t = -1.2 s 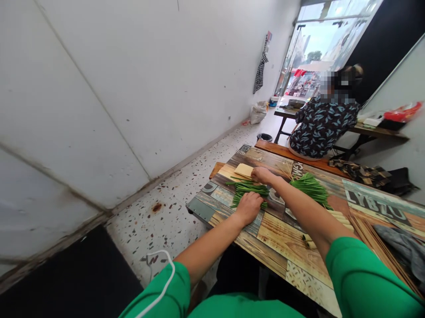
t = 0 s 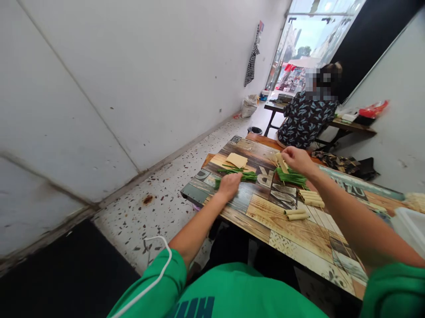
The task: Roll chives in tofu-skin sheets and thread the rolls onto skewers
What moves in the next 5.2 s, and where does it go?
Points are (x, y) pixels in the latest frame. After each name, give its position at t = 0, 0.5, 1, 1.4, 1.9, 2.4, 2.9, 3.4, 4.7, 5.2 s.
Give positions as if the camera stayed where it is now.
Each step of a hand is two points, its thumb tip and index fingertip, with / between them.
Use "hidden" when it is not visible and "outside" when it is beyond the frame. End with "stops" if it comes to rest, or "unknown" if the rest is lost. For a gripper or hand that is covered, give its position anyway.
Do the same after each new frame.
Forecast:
tofu-skin sheet: (282, 163) (259, 205) (259, 205) (259, 205) (259, 205) (259, 205) (259, 205) (261, 199) stops
small bunch of chives: hidden (253, 179) (257, 177) (258, 180) (260, 184) (261, 184) (259, 197) (258, 206) (257, 206) hidden
left hand: (238, 179)/(240, 178) (248, 185)/(250, 183) (252, 180)/(250, 183) (250, 179)/(249, 183) (261, 176)/(259, 182) (261, 184)/(267, 183) (258, 196)/(257, 193) (255, 209)/(256, 210) (256, 209)/(256, 209) (256, 207)/(254, 207)
right hand: (279, 158)/(278, 161) (255, 187)/(251, 180) (261, 179)/(259, 183) (251, 179)/(253, 177) (256, 178)/(258, 181) (260, 180)/(263, 182) (262, 198)/(262, 197) (262, 210)/(257, 211) (256, 208)/(259, 212) (259, 205)/(260, 210)

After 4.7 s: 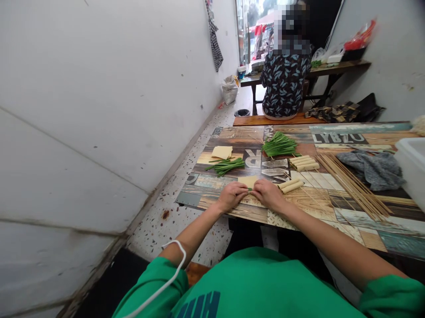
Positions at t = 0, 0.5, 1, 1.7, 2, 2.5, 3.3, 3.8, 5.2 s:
left hand: (249, 194)/(250, 193) (250, 191)/(248, 192) (247, 189)/(247, 191) (246, 182)/(250, 182) (247, 183)/(249, 186) (247, 194)/(247, 190) (248, 192)/(247, 193) stops

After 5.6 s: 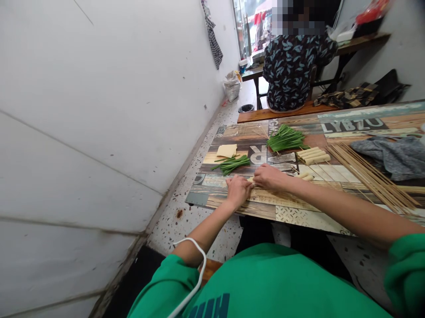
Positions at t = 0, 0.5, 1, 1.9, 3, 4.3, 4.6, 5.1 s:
tofu-skin sheet: (251, 181) (250, 181) (252, 178) (254, 177) (254, 177) (254, 177) (256, 177) (301, 174)
bamboo skewer with tofu rolls: (305, 177) (305, 177) (301, 178) (293, 179) (266, 192) (257, 183) (259, 180) (306, 180)
left hand: (252, 184)/(251, 189) (252, 183)/(250, 187) (253, 181)/(252, 182) (252, 178)/(249, 181) (252, 177)/(249, 183) (252, 177)/(251, 183) (258, 184)/(252, 183) (310, 187)/(295, 179)
right hand: (254, 184)/(258, 185) (253, 183)/(257, 183) (252, 180)/(257, 183) (317, 191)/(313, 189) (289, 206)/(279, 197) (271, 189)/(266, 184) (274, 189)/(268, 183) (323, 186)/(320, 190)

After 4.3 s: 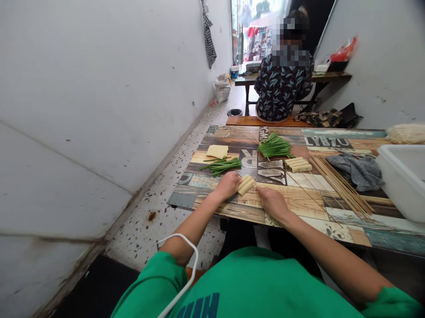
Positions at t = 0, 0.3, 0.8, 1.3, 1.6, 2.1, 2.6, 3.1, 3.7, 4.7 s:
tofu-skin sheet: (244, 180) (247, 181) (289, 181) (282, 183) stops
bamboo skewer with tofu rolls: (248, 186) (250, 184) (294, 187) (285, 190) stops
tofu-skin sheet: hidden hidden hidden hidden (216, 151) (219, 144) (249, 192) stops
left hand: (243, 181)/(241, 186) (248, 188)/(243, 186) (296, 194)/(283, 185) (239, 187)/(240, 193) (240, 188)/(240, 197) (241, 188)/(240, 196) (229, 182)/(233, 183) (258, 212)/(257, 194) (225, 161)/(229, 161) (228, 162)/(228, 166)
right hand: (261, 193)/(256, 188) (264, 194)/(258, 188) (307, 193)/(304, 196) (269, 148)/(268, 150) (227, 155)/(225, 154) (226, 137)/(228, 142) (243, 172)/(246, 178) (230, 167)/(231, 168) (234, 157)/(231, 160) (230, 163)/(234, 164)

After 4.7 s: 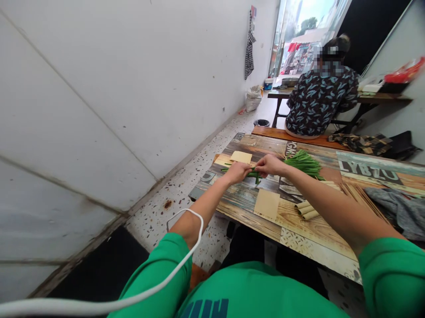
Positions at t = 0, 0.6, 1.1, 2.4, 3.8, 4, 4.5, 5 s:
small bunch of chives: (254, 174) (260, 182) (269, 197) (268, 209) hidden hidden hidden hidden
left hand: (251, 170)/(250, 174) (264, 171)/(269, 167) (267, 197)/(268, 196) (265, 216)/(264, 212) (267, 209)/(262, 211) stops
right hand: (254, 171)/(257, 174) (259, 177)/(266, 179) (271, 201)/(273, 202) (268, 214)/(272, 218) (268, 209)/(269, 212) (268, 209)/(271, 210) (267, 208)/(273, 215) (269, 206)/(270, 209)

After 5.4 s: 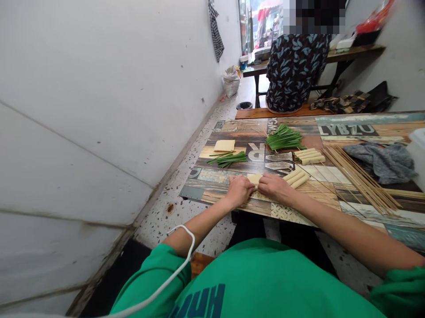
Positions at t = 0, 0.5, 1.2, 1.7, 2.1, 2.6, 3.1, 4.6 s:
left hand: (255, 188)/(252, 193) (255, 189)/(254, 188) (253, 185)/(253, 186) (254, 183)/(250, 189) (252, 182)/(251, 184) (252, 181)/(250, 185) (253, 182)/(250, 185) (253, 178)/(252, 181)
right hand: (257, 187)/(262, 190) (256, 185)/(258, 190) (256, 184)/(257, 189) (256, 184)/(257, 185) (254, 183)/(258, 187) (254, 183)/(253, 182) (252, 181)/(256, 184) (275, 180)/(269, 175)

